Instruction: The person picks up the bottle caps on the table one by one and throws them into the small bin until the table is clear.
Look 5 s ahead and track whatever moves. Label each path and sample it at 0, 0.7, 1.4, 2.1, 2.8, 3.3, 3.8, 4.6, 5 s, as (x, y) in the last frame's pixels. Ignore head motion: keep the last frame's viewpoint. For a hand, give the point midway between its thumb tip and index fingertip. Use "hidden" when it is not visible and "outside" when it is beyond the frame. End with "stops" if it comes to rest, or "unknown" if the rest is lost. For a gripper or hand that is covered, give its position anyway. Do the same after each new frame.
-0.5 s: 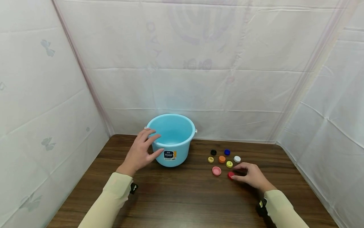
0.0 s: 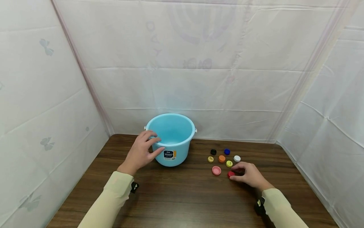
red bottle cap: (231, 174) (231, 174) (231, 174) (232, 174) (232, 173) (233, 172) (231, 169) (227, 164) (225, 162)
right hand: (227, 174) (226, 175) (226, 176) (226, 176) (226, 175) (226, 173) (225, 171) (220, 166) (218, 165)

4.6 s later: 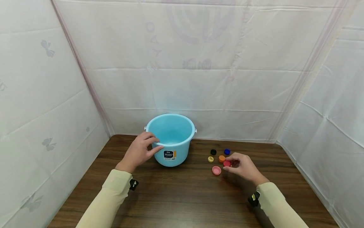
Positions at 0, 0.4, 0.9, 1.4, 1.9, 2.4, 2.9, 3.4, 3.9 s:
red bottle cap: (227, 163) (225, 162) (222, 158) (218, 152) (216, 148) (211, 142) (206, 137) (199, 132) (193, 128)
right hand: (220, 166) (218, 165) (215, 160) (211, 154) (209, 150) (205, 144) (200, 139) (191, 134) (185, 130)

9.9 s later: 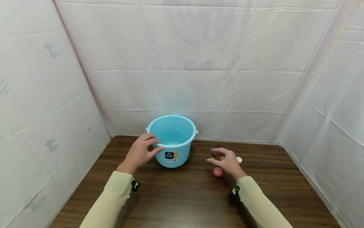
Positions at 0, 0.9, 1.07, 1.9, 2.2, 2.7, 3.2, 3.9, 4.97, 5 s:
right hand: (205, 156) (209, 167) (210, 168) (212, 172) (212, 173) (212, 173) (212, 173) (212, 173) (212, 169) (212, 168)

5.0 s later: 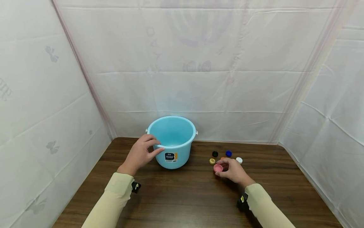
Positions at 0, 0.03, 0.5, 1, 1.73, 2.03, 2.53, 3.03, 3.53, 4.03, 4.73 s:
pink bottle cap: (218, 168) (218, 168) (217, 165) (214, 162) (211, 156) (210, 154) (207, 149) (203, 144) (199, 139) (195, 134) (188, 131)
right hand: (212, 169) (212, 169) (211, 167) (208, 163) (205, 158) (203, 155) (200, 150) (196, 145) (192, 140) (188, 135) (182, 131)

